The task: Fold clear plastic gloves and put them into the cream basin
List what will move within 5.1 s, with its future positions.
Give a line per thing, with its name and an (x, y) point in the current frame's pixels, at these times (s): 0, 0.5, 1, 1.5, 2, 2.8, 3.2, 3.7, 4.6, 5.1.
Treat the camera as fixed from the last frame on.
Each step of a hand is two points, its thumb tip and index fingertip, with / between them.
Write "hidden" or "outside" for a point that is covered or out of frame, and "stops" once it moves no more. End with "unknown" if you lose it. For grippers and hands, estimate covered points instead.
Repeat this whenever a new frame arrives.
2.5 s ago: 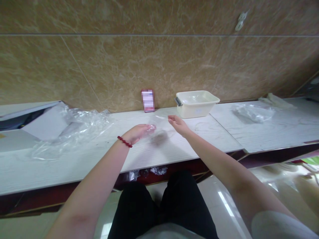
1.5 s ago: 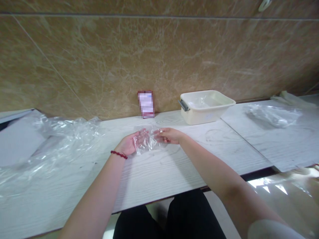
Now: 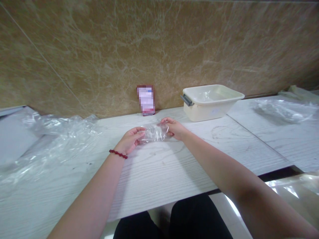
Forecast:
clear plastic glove: (154, 133) (151, 128) (150, 127) (150, 128) (150, 128) (152, 128) (153, 129) (153, 130) (148, 127) (147, 124)
left hand: (145, 133)/(145, 130) (144, 131)/(143, 124) (143, 134)/(142, 124) (144, 135)/(142, 123) (144, 136)/(142, 123) (146, 135)/(144, 123) (147, 136)/(145, 123) (141, 129)/(141, 120) (146, 129)/(149, 126) (145, 127)/(151, 123)
right hand: (162, 124)/(162, 122) (159, 133)/(158, 119) (161, 126)/(160, 114) (162, 122)/(157, 122) (160, 126)/(158, 120) (161, 123)/(160, 117) (161, 122)/(159, 117) (161, 123)/(161, 115) (160, 120)/(159, 120) (151, 132)/(149, 123)

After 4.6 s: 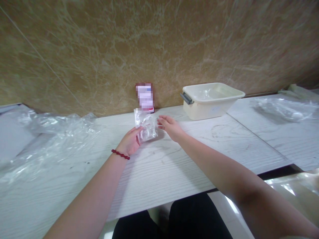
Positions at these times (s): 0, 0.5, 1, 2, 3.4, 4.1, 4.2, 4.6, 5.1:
clear plastic glove: (147, 125) (146, 123) (153, 124) (155, 130) (201, 79) (202, 92) (202, 92) (200, 91) (200, 96)
left hand: (145, 127)/(148, 124) (144, 125)/(150, 121) (156, 135)/(153, 122) (153, 133)/(151, 129) (149, 131)/(151, 124) stops
right hand: (160, 118)/(159, 118) (150, 131)/(149, 121) (154, 124)/(150, 121) (164, 116)/(159, 119) (207, 84)/(204, 83) (210, 96)/(208, 95) (212, 95)/(207, 93) (207, 99)/(202, 98) (207, 105)/(199, 99)

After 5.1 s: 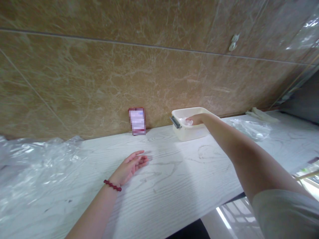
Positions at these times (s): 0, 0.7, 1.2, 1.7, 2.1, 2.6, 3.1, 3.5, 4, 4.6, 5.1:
clear plastic glove: hidden hidden hidden hidden hidden hidden hidden hidden hidden (58, 163) (66, 164)
left hand: (142, 157)/(144, 152) (141, 158)/(144, 152) (142, 158)/(144, 152) (142, 158)/(144, 152) (142, 158)/(144, 152) (142, 158)/(144, 153) (142, 158)/(143, 152) (142, 157)/(144, 154) (132, 154)/(133, 149) (73, 165)/(65, 158) (69, 163)/(72, 164)
right hand: (193, 128)/(186, 121) (194, 120)/(189, 116) (196, 126)/(188, 122) (197, 121)/(192, 121) (200, 120)/(196, 121) (210, 120)/(207, 120) (152, 143)/(150, 143) (144, 152)/(142, 152) (141, 153)/(142, 151) stops

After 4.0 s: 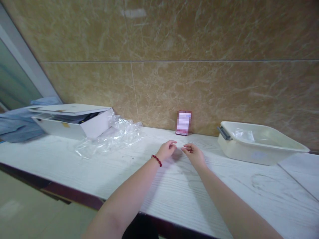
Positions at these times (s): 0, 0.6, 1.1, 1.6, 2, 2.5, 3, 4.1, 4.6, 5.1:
clear plastic glove: hidden (132, 134) (134, 136) (169, 143) (176, 152) (174, 147) (172, 150) (183, 158) (188, 168) (185, 141)
left hand: (175, 146)/(176, 143) (138, 138)/(135, 132) (136, 136)/(136, 138) (164, 139)/(164, 141) (174, 143)/(173, 149) (170, 139)/(171, 141) (163, 135)/(173, 143) (179, 141)/(179, 141) (181, 147)/(179, 148) (180, 118)/(180, 119)
right hand: (183, 148)/(183, 148) (182, 149)/(183, 148) (182, 149)/(183, 148) (182, 149)/(184, 146) (182, 148)/(181, 146) (194, 147)/(184, 141) (186, 145)/(186, 143) (193, 143)/(194, 125) (199, 149)/(196, 147) (196, 120)/(196, 120)

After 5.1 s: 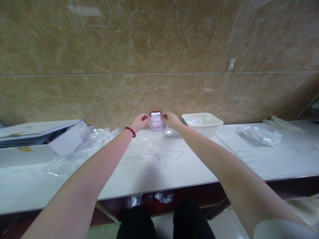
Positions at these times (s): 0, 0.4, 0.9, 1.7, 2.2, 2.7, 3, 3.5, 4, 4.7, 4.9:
clear plastic glove: (157, 135) (157, 137) (158, 150) (158, 157) (159, 155) stops
left hand: (150, 119)/(150, 119) (149, 126)/(152, 123) (149, 158)/(153, 157) (152, 169)/(155, 167) (169, 169)/(162, 158) (169, 169)/(162, 159) (169, 169)/(163, 159) (168, 167)/(162, 158) (159, 151)/(162, 146) (159, 149)/(162, 143) (158, 147)/(161, 141)
right hand: (162, 118)/(162, 118) (168, 124)/(164, 123) (172, 157)/(165, 154) (172, 167)/(167, 164) (161, 157)/(157, 153) (162, 154)/(159, 147) (162, 149)/(161, 142) (165, 139)/(166, 134) (158, 163)/(161, 153) stops

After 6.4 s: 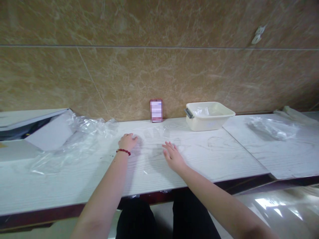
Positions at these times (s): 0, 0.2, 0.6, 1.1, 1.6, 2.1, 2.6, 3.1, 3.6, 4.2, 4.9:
left hand: (137, 137)/(132, 134) (137, 136)/(134, 135) (139, 137)/(137, 137) (141, 133)/(141, 131) (141, 135)/(137, 132) (144, 137)/(140, 131) (147, 139)/(146, 132) (143, 137)/(144, 138) (145, 143)/(146, 140) (147, 146)/(147, 140) (147, 148)/(147, 139)
right hand: (164, 152)/(162, 147) (164, 145)/(161, 142) (149, 144)/(147, 145) (151, 146)/(146, 146) (153, 140)/(150, 139) (152, 139)/(150, 133) (151, 139)/(150, 130) (154, 139)/(150, 139) (157, 139)/(153, 141) (157, 140)/(154, 142) (158, 140)/(155, 142)

